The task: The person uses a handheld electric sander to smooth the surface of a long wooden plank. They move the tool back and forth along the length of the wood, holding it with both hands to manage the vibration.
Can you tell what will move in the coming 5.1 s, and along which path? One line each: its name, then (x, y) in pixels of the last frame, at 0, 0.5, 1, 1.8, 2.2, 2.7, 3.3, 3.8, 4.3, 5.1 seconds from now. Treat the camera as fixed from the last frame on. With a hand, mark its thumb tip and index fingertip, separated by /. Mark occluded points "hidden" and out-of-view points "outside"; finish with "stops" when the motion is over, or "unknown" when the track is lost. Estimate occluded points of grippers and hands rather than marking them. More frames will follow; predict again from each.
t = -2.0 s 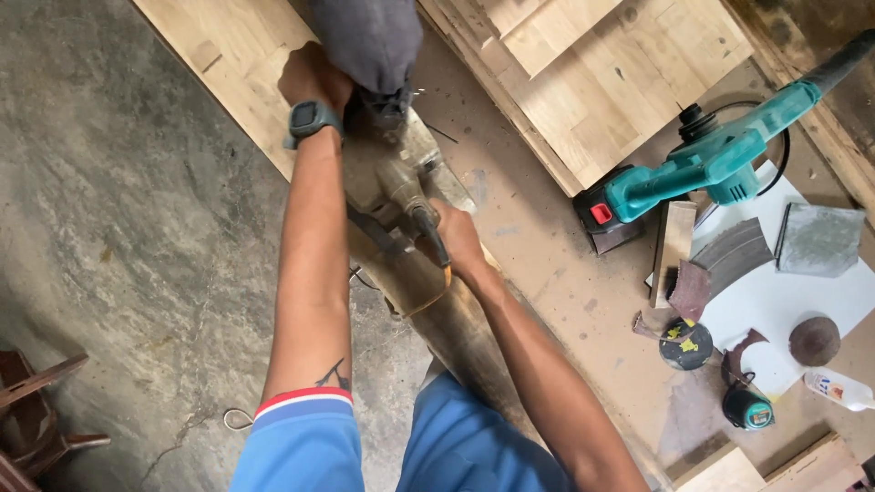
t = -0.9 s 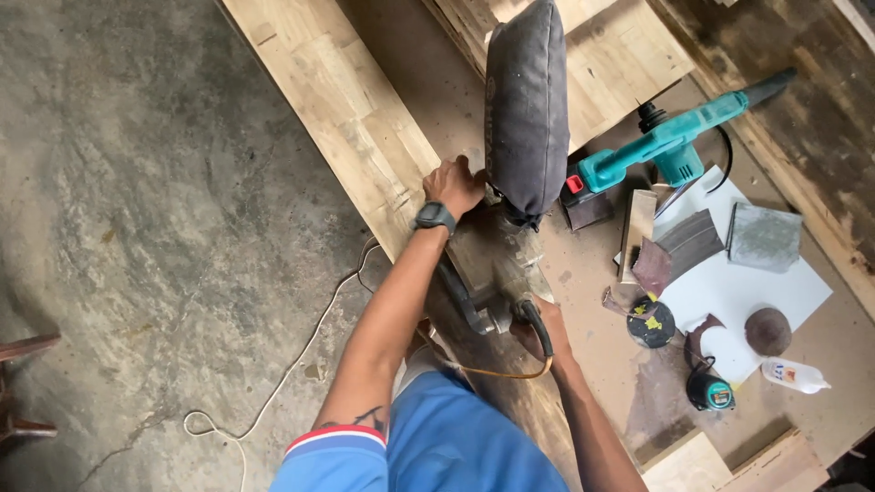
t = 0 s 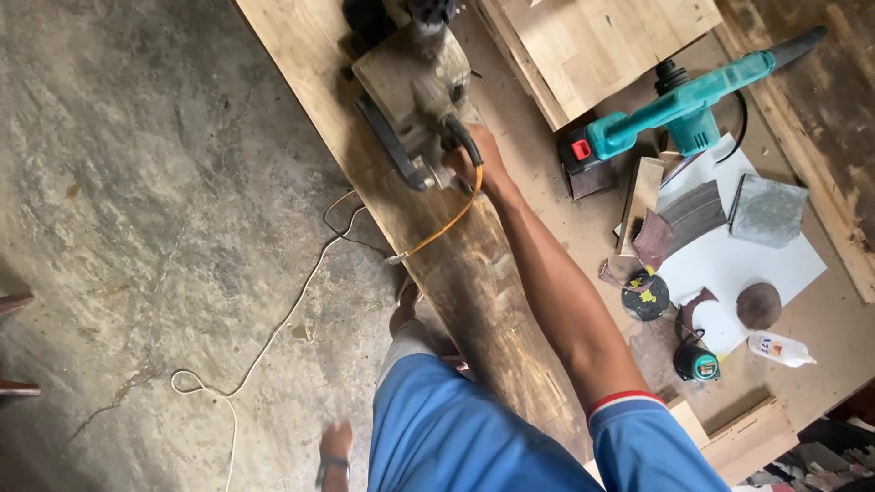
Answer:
belt sander with grey dust bag: (414, 96) (487, 205) (489, 217) (373, 143) (387, 199) (353, 137) (383, 118) (431, 106) (430, 117) (331, 112)
left hand: (348, 412)/(341, 422) (409, 201)/(410, 196) (463, 134)/(455, 134) (332, 59)/(323, 61) (350, 126)/(342, 121) (308, 29)/(306, 45) (348, 26)/(349, 27) (405, 12)/(399, 18) (404, 24)/(398, 29) (291, 9)/(285, 14)
right hand: (449, 166)/(455, 164) (512, 276)/(512, 274) (498, 292)/(511, 288) (397, 216)/(401, 195) (410, 257)/(414, 252) (372, 191)/(375, 192) (407, 177)/(404, 173) (440, 186)/(445, 171) (439, 191)/(441, 185) (352, 175)/(358, 173)

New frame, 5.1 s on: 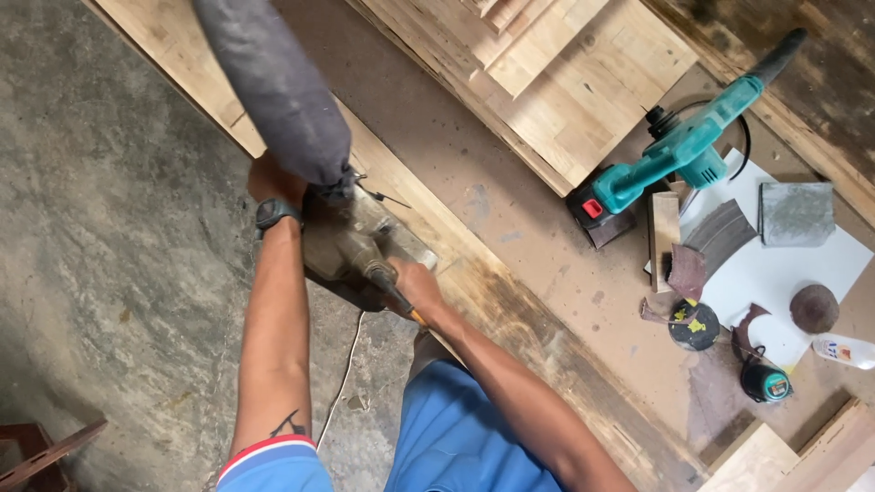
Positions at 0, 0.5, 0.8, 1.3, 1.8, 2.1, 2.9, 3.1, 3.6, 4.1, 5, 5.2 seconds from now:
belt sander with grey dust bag: (349, 232) (308, 215) (318, 194) (366, 166) (389, 156) (357, 168) (292, 201) (285, 195) (296, 159) (338, 138) (501, 273) (534, 325)
left hand: (296, 159)/(291, 162) (238, 144)/(238, 150) (251, 116)/(255, 122) (323, 88)/(316, 91) (355, 71)/(342, 74) (313, 89)/(308, 98) (220, 127)/(225, 132) (211, 130)/(208, 136) (241, 86)/(226, 84) (290, 53)/(272, 52) (447, 199)/(450, 205) (489, 247)/(487, 252)
right hand: (379, 282)/(383, 275) (340, 256)/(345, 256) (348, 240)/(351, 241) (390, 206)/(389, 208) (410, 217)/(412, 200) (391, 211)/(386, 206) (331, 238)/(331, 240) (323, 235)/(326, 236) (339, 183)/(332, 192) (359, 180)/(366, 174) (527, 344)/(530, 330) (563, 391)/(571, 380)

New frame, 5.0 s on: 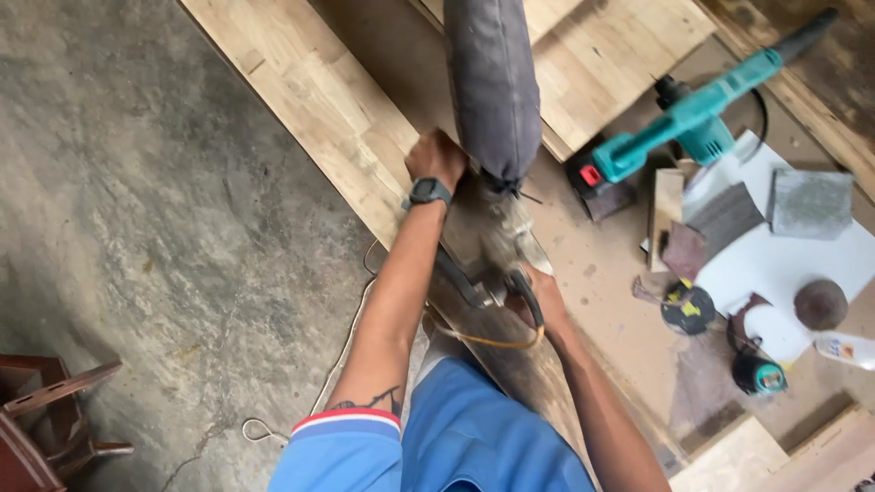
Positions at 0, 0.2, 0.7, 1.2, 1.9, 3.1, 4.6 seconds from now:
belt sander with grey dust bag: (489, 225) (518, 281) (492, 244) (432, 161) (564, 344) (515, 320) (465, 347)
left hand: (443, 147)/(446, 156) (479, 198)/(478, 205) (432, 172)/(412, 159) (388, 452)/(378, 446) (452, 448)/(454, 437) (492, 258)/(476, 244) (410, 275)/(415, 277)
right hand: (508, 298)/(513, 285) (540, 350)/(550, 341) (525, 305)/(529, 300) (467, 224)/(471, 215) (601, 410)/(599, 393) (559, 370)/(554, 349) (502, 393)/(490, 385)

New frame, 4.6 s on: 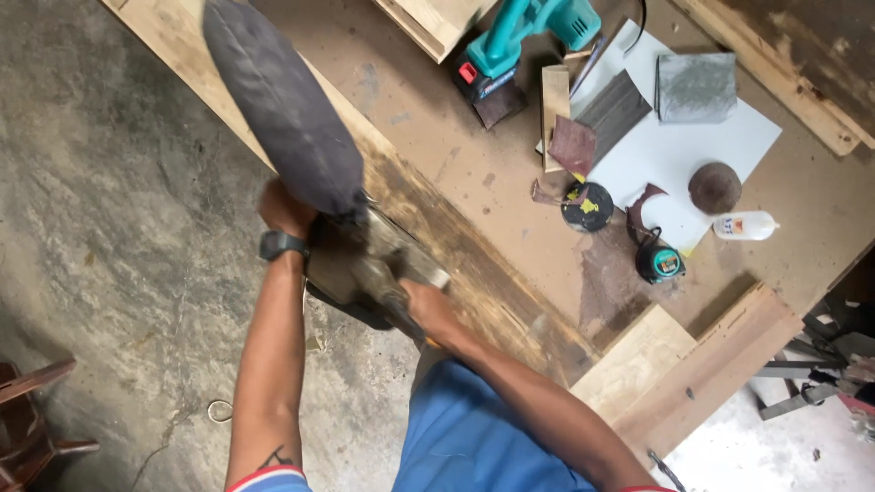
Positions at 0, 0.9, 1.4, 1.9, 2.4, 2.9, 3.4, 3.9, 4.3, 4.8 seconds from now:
belt sander with grey dust bag: (362, 253) (367, 161) (393, 140) (365, 171) (338, 197) (333, 219) (315, 223) (325, 188) (349, 156) (395, 172)
left hand: (291, 177)/(301, 183) (324, 77)/(311, 85) (348, 66)/(337, 69) (319, 86)/(310, 101) (282, 116)/(282, 123) (268, 148)/(269, 152) (245, 159)/(248, 162) (264, 110)/(266, 119) (303, 65)/(295, 80) (352, 81)/(344, 103)
right hand: (405, 295)/(397, 292) (401, 197)/(395, 208) (417, 209)/(426, 193) (405, 219)/(400, 207) (373, 250)/(377, 237) (373, 262)/(375, 259) (352, 270)/(356, 265) (361, 234)/(358, 236) (370, 199)/(378, 203) (429, 216)/(423, 212)

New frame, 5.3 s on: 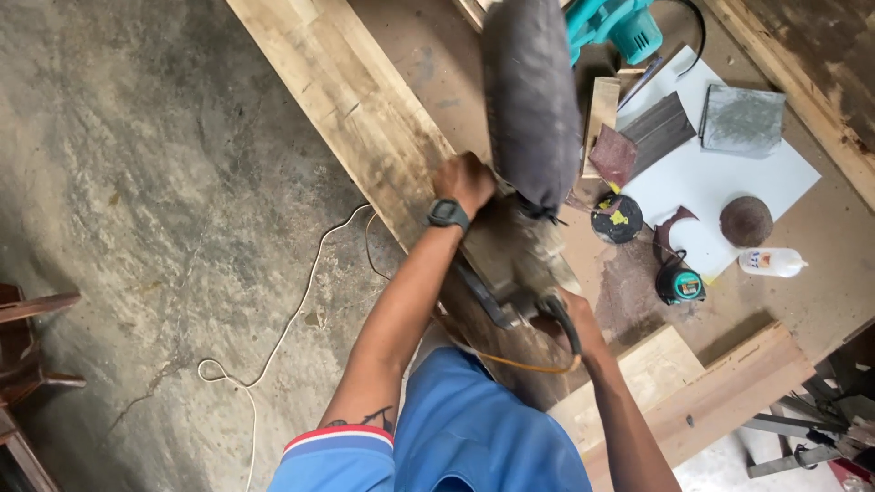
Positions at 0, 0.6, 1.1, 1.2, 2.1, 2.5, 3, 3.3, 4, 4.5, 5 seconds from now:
belt sander with grey dust bag: (513, 253) (583, 352) (540, 299) (530, 280) (475, 200) (541, 297) (537, 285) (486, 234) (438, 165) (515, 255) (468, 234)
left hand: (478, 173)/(474, 183) (572, 270)/(546, 286) (507, 217)/(497, 230) (492, 201)/(484, 212) (562, 422)/(562, 427) (461, 387)/(455, 374) (473, 285)/(469, 277) (451, 280)/(456, 276) (378, 183)/(378, 165) (498, 194)/(496, 171) (448, 156)/(443, 159)
right hand: (538, 322)/(545, 311) (604, 425)/(616, 421) (565, 366)/(571, 356) (550, 350)/(556, 339) (501, 265)/(502, 247) (565, 367)/(572, 352) (549, 365)/(565, 352) (505, 294)/(509, 281) (472, 228)/(475, 222) (528, 335)/(539, 320) (485, 298)/(488, 277)

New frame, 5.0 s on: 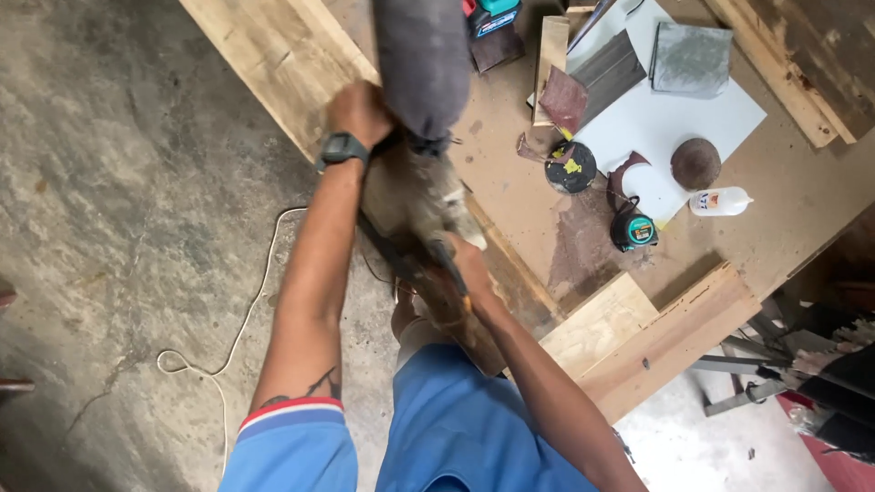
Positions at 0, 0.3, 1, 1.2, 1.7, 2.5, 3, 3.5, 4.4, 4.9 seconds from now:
belt sander with grey dust bag: (414, 191) (374, 176) (317, 182) (310, 179) (332, 149) (386, 104) (400, 102) (422, 117) (342, 135) (322, 160)
left hand: (387, 106)/(382, 110) (333, 90)/(327, 96) (256, 99)/(254, 106) (247, 93)/(246, 99) (290, 52)/(279, 68) (344, 22)/(333, 27) (361, 19)/(352, 22) (382, 35)/(374, 35) (304, 42)/(290, 62) (261, 60)/(263, 75)
right hand: (437, 257)/(438, 236) (397, 239)/(403, 227) (350, 237)/(353, 230) (345, 235)/(347, 226) (360, 197)/(363, 201) (408, 172)/(411, 158) (420, 166)/(426, 157) (440, 196)/(438, 169) (359, 197)/(373, 190) (356, 216)/(363, 207)

